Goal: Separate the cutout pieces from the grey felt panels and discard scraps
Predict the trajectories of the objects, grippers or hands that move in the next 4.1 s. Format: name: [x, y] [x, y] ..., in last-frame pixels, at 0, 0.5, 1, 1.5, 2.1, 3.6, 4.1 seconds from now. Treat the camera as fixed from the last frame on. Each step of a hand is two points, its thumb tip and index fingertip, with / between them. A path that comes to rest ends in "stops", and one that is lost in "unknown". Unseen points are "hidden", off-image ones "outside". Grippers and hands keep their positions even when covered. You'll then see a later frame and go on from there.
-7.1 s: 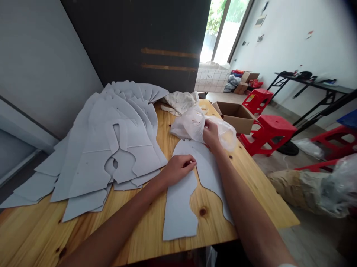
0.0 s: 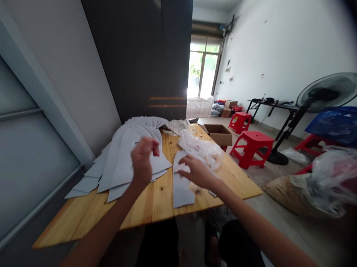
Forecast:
left hand: [157, 145]/[161, 149] [174, 152]/[172, 151] [178, 153]/[177, 154] [179, 153]/[178, 155] [178, 154]/[178, 156] [176, 154]/[174, 159] [174, 153]/[171, 160]
right hand: [181, 171]/[181, 166] [176, 150]/[176, 154] [176, 151]/[176, 154] [176, 153]/[177, 155] [176, 153]/[177, 156] [176, 154]/[178, 158] [183, 148]/[185, 153]

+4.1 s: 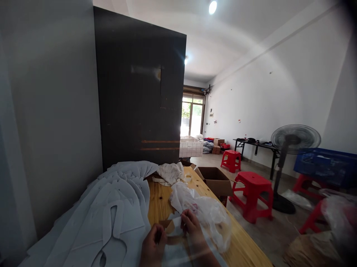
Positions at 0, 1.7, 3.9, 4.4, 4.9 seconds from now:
white U-shaped adhesive cutout: [176, 221] hidden [190, 217] [190, 220] [189, 214]
brown backing paper strip: [172, 239] [174, 219] hidden hidden [185, 243]
left hand: [169, 228]/[164, 240] [163, 223]/[157, 236] unknown

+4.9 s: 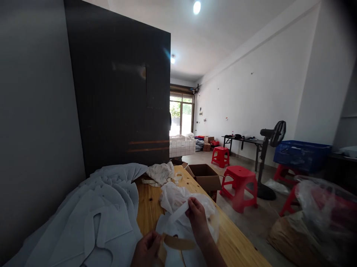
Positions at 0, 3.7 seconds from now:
white U-shaped adhesive cutout: [178, 213] outside
right hand: [189, 199]/[189, 203] [198, 259]/[193, 257]

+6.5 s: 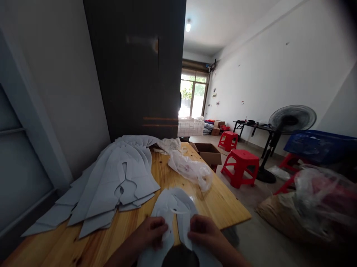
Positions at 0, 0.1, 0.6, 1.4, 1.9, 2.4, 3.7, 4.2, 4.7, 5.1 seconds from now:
grey felt panel: [170, 221] [167, 238] [168, 234] stops
white U-shaped adhesive cutout: [178, 211] [176, 215] [175, 199] [177, 203] [177, 204] [177, 201] [179, 204] [175, 204] [170, 209] [176, 223]
left hand: [172, 224]/[164, 236] [176, 216]/[171, 225] [182, 194]/[176, 200] [180, 197]/[176, 201] [180, 199]/[179, 201] [180, 197]/[178, 202] [180, 197]/[180, 200] [172, 190]/[170, 195] [164, 196]/[163, 206] [161, 222]/[152, 242]
right hand: [187, 237]/[191, 233] [182, 234]/[187, 232] [180, 227]/[187, 224] [180, 230]/[186, 229] [184, 236]/[186, 229] [182, 234]/[182, 218] [181, 227]/[183, 220] [181, 226]/[181, 215] [179, 222]/[181, 223] [180, 224]/[179, 224]

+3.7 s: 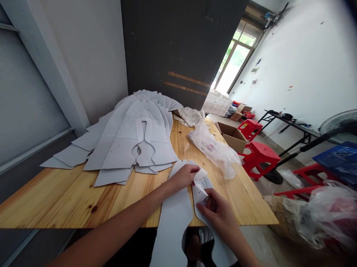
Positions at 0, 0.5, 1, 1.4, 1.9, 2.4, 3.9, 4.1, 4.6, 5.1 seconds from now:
white U-shaped adhesive cutout: [200, 182] [196, 182] [192, 186] [198, 204] [206, 223] [208, 222] [187, 187] stops
left hand: [204, 177]/[203, 179] [197, 166]/[193, 171] [191, 172]/[187, 182] [183, 200]/[172, 218] outside outside [187, 206]/[177, 220] stops
right hand: [199, 205]/[200, 198] [198, 204]/[199, 193] [199, 202]/[199, 202] [200, 204]/[198, 202] [202, 204]/[198, 202] [203, 205]/[197, 202] [198, 194]/[199, 197] stops

